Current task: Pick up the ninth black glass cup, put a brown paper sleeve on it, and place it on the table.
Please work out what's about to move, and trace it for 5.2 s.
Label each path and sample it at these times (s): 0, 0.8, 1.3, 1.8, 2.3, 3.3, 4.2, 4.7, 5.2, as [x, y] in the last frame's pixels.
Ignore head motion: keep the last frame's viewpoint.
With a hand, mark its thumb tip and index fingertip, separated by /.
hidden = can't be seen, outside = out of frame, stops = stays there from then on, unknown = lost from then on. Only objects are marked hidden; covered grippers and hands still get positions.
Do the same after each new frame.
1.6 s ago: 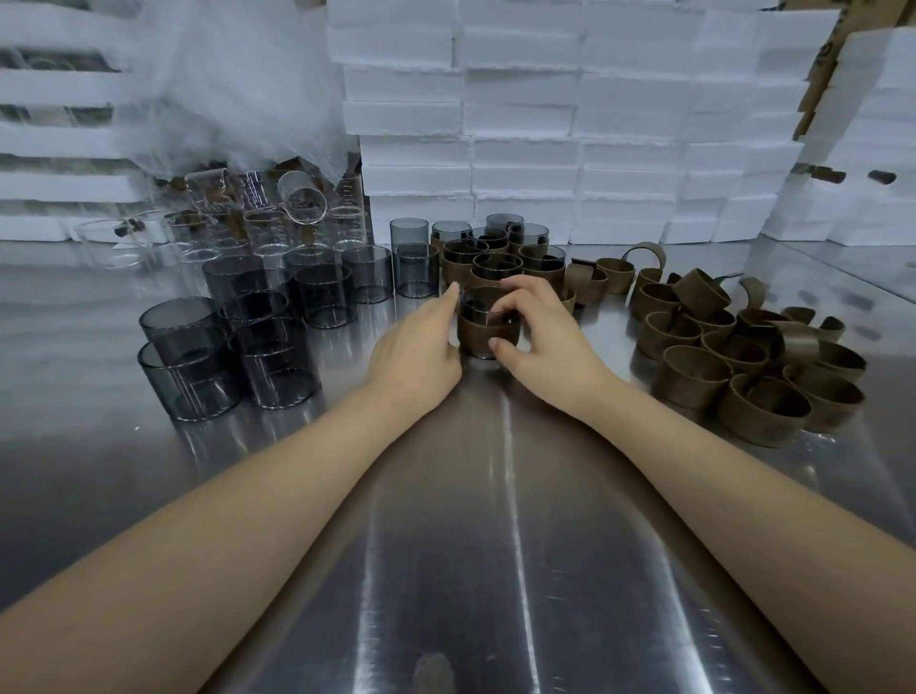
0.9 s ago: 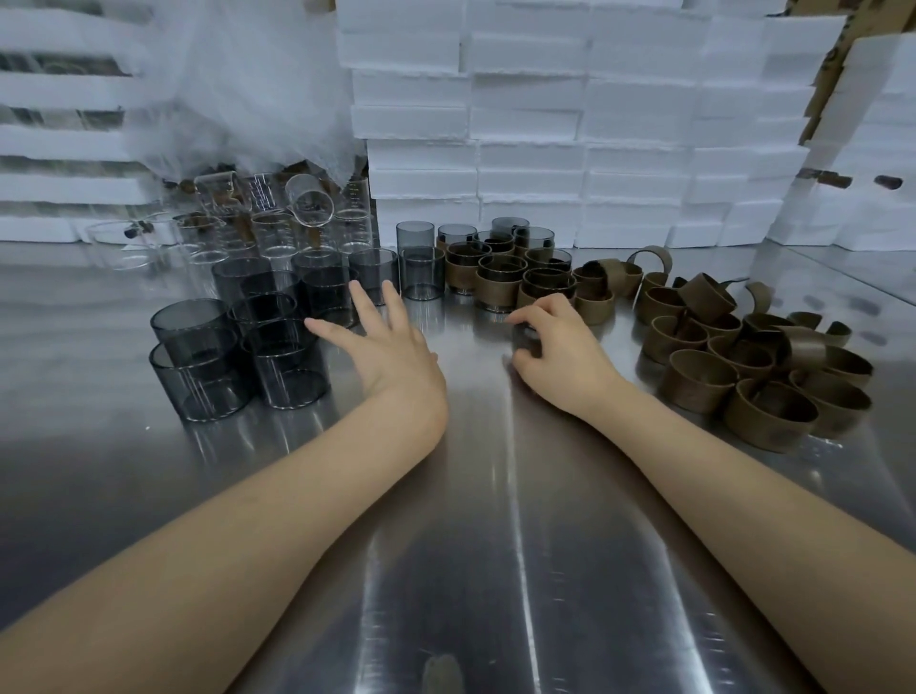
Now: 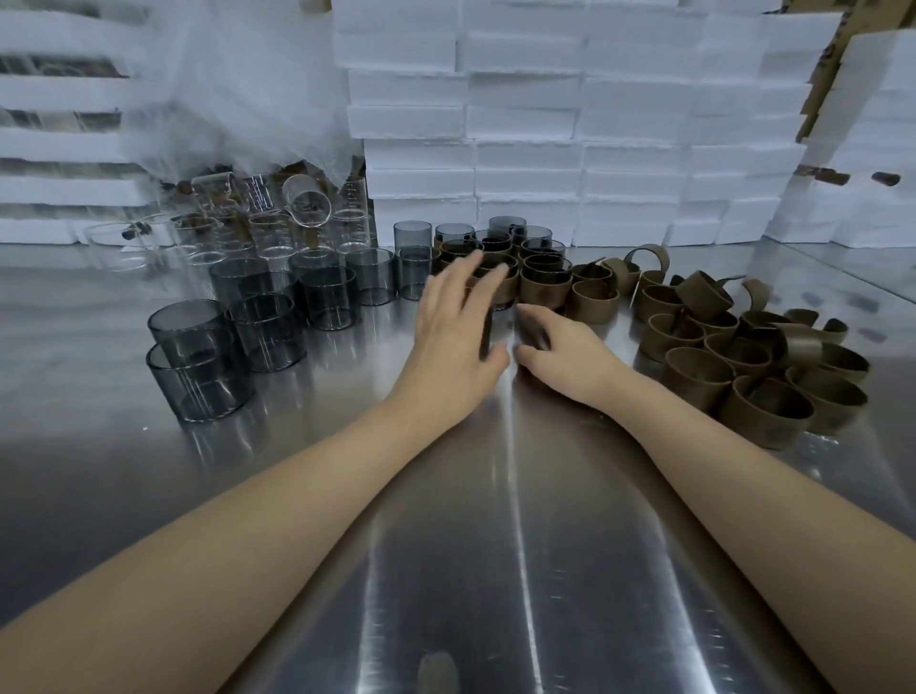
left hand: [499, 337]/[496, 264] [521, 347]/[497, 282] [515, 327]/[494, 297] [475, 287]/[494, 297] [480, 323]/[496, 286] [528, 324]/[481, 248] [468, 276]/[502, 284] [522, 318]/[503, 292] [465, 272]/[493, 298]
right hand: [517, 345]/[516, 298] [494, 350]/[491, 282] [474, 367]/[481, 299] [482, 372]/[485, 298] [493, 362]/[505, 299] [499, 292]/[471, 305] [503, 293]/[476, 339] [506, 291]/[462, 326] [498, 294]/[458, 343]

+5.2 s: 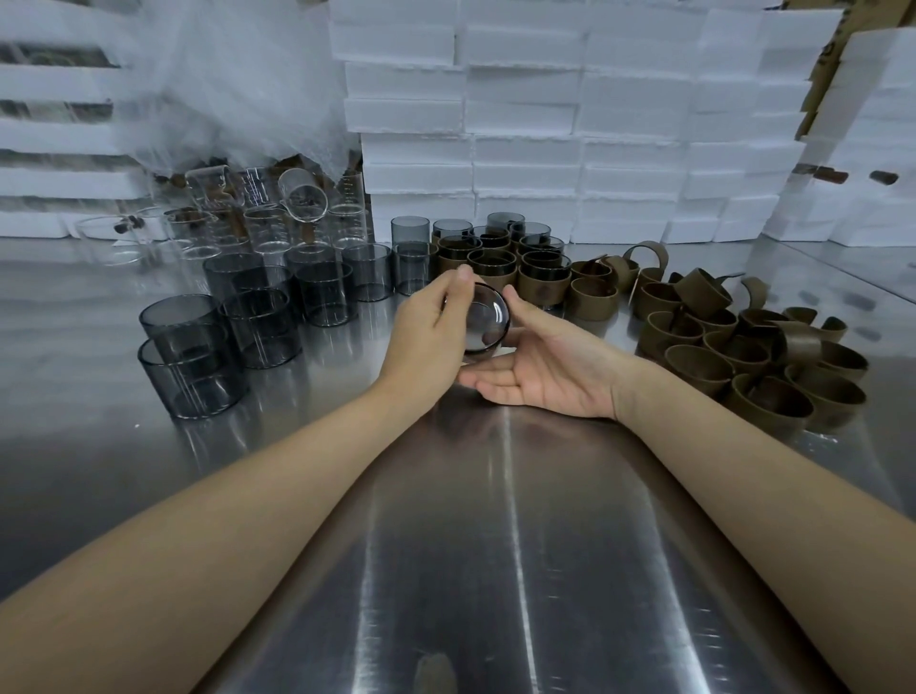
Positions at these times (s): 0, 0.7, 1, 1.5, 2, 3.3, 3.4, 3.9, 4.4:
black glass cup: [478, 316] [477, 315] [484, 313] [482, 320] [520, 292] [513, 299] [509, 301] [505, 299] [528, 342]
left hand: [463, 267]/[492, 294] [470, 275]/[491, 289] [453, 282]/[496, 281] [478, 282]/[498, 288] [491, 309]/[504, 260] [495, 286]/[514, 285] [507, 290]/[512, 287] [512, 297]/[494, 297] [557, 356]/[512, 324]
right hand: [496, 290]/[456, 339] [480, 338]/[459, 343] [484, 341]/[473, 342] [476, 349]/[484, 343] [496, 340]/[511, 300] [526, 347]/[515, 258] [525, 346]/[512, 262] [536, 333]/[509, 331] [582, 269]/[522, 271]

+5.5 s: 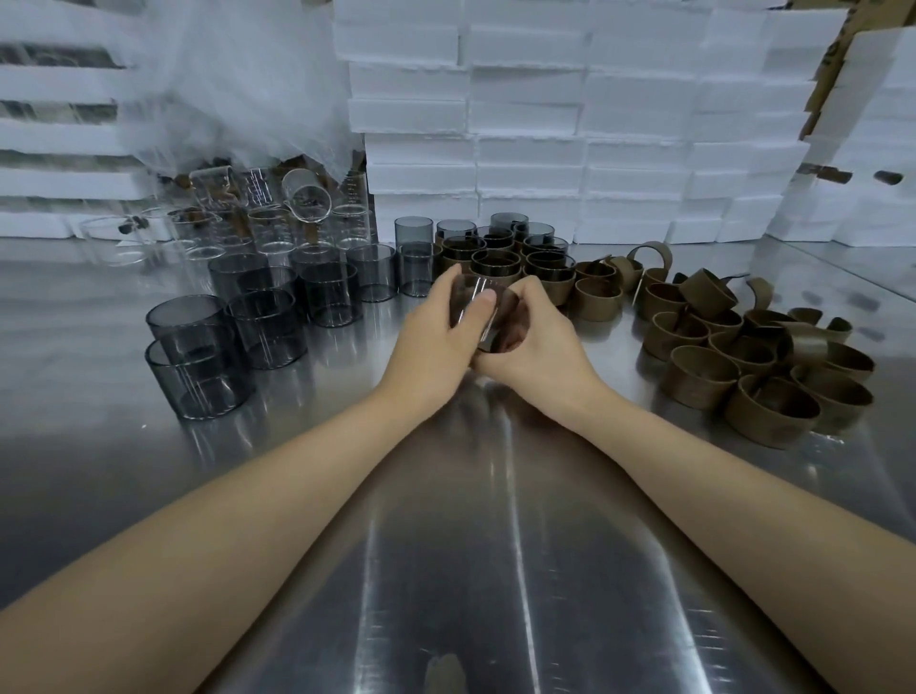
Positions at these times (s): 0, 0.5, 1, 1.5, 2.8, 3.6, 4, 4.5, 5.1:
brown paper sleeve: [597, 298] [597, 298] [589, 299] [563, 328] [513, 306] [504, 292] [515, 308] [522, 313] [508, 312]
left hand: [489, 291]/[486, 270] [496, 281]/[494, 261] [469, 276]/[488, 281] [480, 293]/[487, 283] [478, 289]/[496, 277] [485, 344]/[509, 288] [478, 351]/[498, 285] [494, 349]/[496, 284] [493, 339]/[507, 282]
right hand: [468, 356]/[500, 321] [497, 279]/[475, 326] [576, 320]/[597, 274] [572, 276]/[560, 275] [544, 288]/[550, 294] [528, 303]/[549, 314] [533, 301]/[544, 306] [551, 316]/[542, 319] [533, 308]/[528, 301]

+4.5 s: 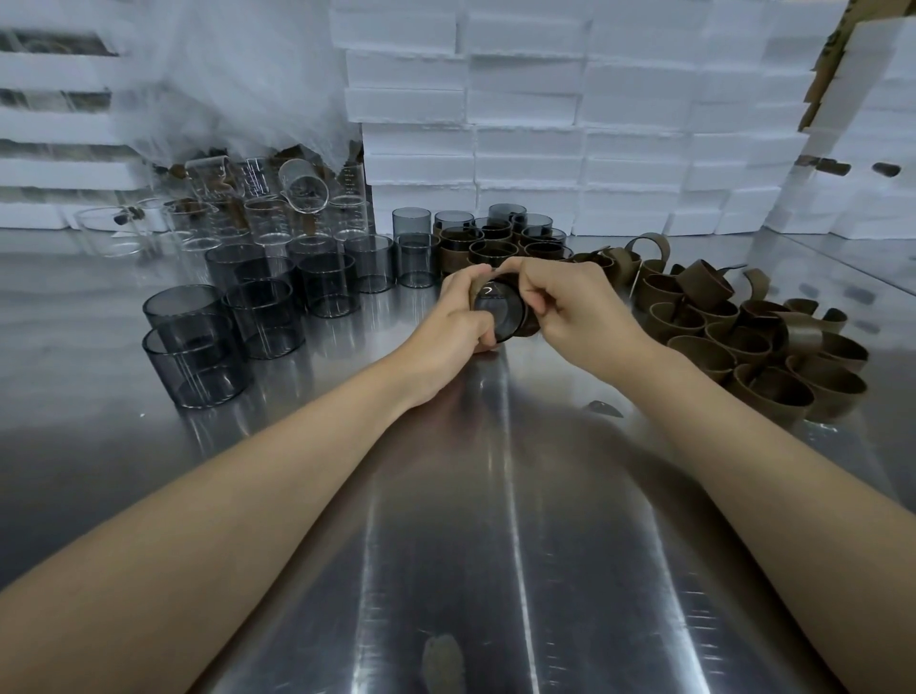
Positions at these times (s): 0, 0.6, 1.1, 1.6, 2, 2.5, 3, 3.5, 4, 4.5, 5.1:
black glass cup: [497, 306] [499, 305] [486, 295] [485, 299] [496, 303] [509, 286] [512, 281] [523, 265] [489, 286] [486, 292] [489, 296]
brown paper sleeve: [520, 302] [506, 301] [484, 280] [479, 288] [485, 293] [507, 263] [510, 279] [520, 271] [488, 285] [485, 296] [487, 302]
left hand: [491, 338]/[494, 274] [490, 329]/[505, 272] [497, 307]/[487, 266] [476, 341]/[479, 273] [492, 331]/[490, 279] [488, 267]/[503, 272] [488, 268]/[507, 270] [506, 292]/[506, 263] [472, 347]/[471, 261] [460, 345]/[473, 263] [461, 341]/[479, 269]
right hand: [549, 306]/[540, 308] [530, 298]/[525, 290] [486, 297]/[473, 248] [518, 295]/[483, 258] [512, 289]/[500, 260] [530, 248]/[491, 264] [544, 237]/[500, 249] [552, 241]/[505, 250] [526, 319]/[506, 266] [523, 326]/[505, 248] [520, 325]/[500, 273]

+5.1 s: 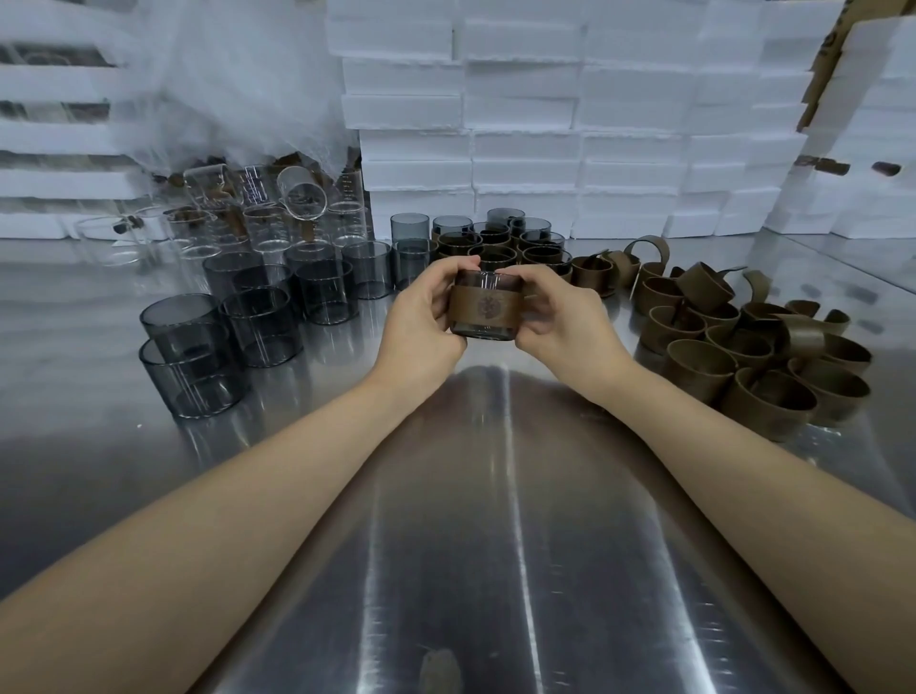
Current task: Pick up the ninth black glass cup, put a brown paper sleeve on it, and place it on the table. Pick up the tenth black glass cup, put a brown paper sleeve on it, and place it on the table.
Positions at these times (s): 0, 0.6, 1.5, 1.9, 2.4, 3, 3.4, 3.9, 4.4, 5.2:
black glass cup: [485, 303] [485, 298] [504, 307] [514, 290] [507, 264] stops
brown paper sleeve: [485, 308] [486, 299] [504, 317] [508, 299] [509, 277] stops
black glass cup: [328, 292] [328, 292] [328, 292] [325, 288] [472, 317] [497, 301] [500, 302] [469, 322] [487, 319] [505, 298]
left hand: [460, 347]/[477, 275] [459, 343]/[469, 269] [435, 332]/[457, 284] [396, 319]/[378, 288] [487, 323]/[456, 240] [515, 344]/[496, 270] [511, 333]/[500, 266] [505, 299]/[467, 295] [469, 284]/[478, 290] [499, 324]/[494, 264]
right hand: [519, 330]/[498, 278] [494, 334]/[518, 268] [529, 288]/[518, 274] [517, 334]/[495, 312] [506, 343]/[506, 291] [489, 346]/[492, 272] [492, 341]/[493, 269] [472, 365]/[467, 287] [488, 354]/[478, 280] [493, 347]/[491, 277]

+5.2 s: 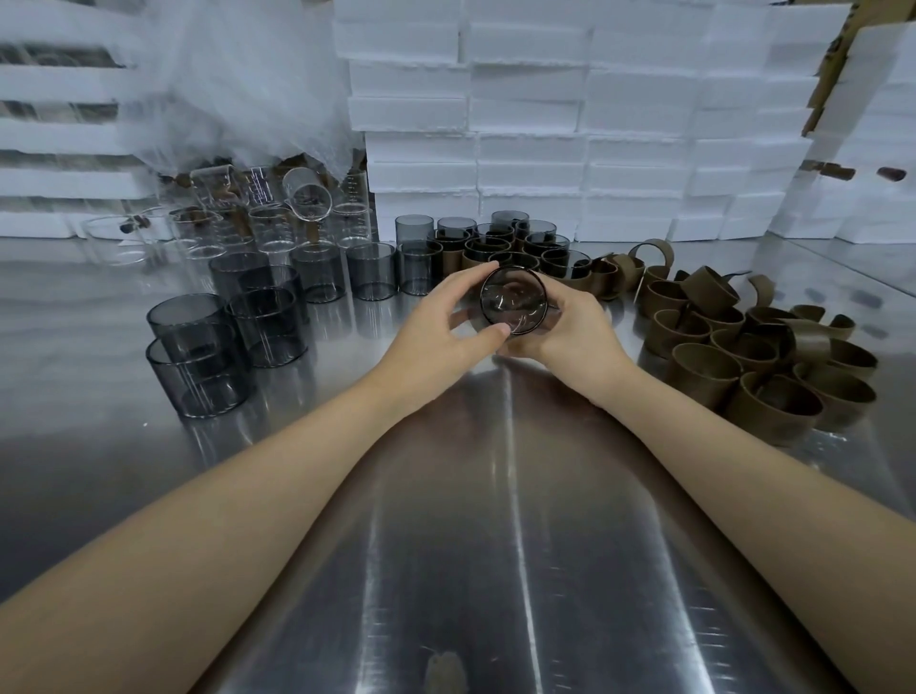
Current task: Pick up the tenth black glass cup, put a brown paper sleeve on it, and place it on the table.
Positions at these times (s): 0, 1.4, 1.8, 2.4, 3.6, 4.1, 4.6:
black glass cup: [511, 301] [494, 317] [490, 314] [478, 313] [510, 284] [506, 326] [489, 318]
left hand: [504, 326]/[499, 266] [482, 279]/[503, 278] [531, 338]/[506, 288] [481, 264]/[499, 284] [537, 337]/[547, 287] [509, 290]/[484, 224] [453, 255]/[499, 277]
right hand: [498, 349]/[496, 280] [506, 287]/[478, 325] [510, 282]/[459, 330] [506, 282]/[449, 332] [513, 319]/[527, 300] [480, 361]/[504, 321] [486, 363]/[506, 313]

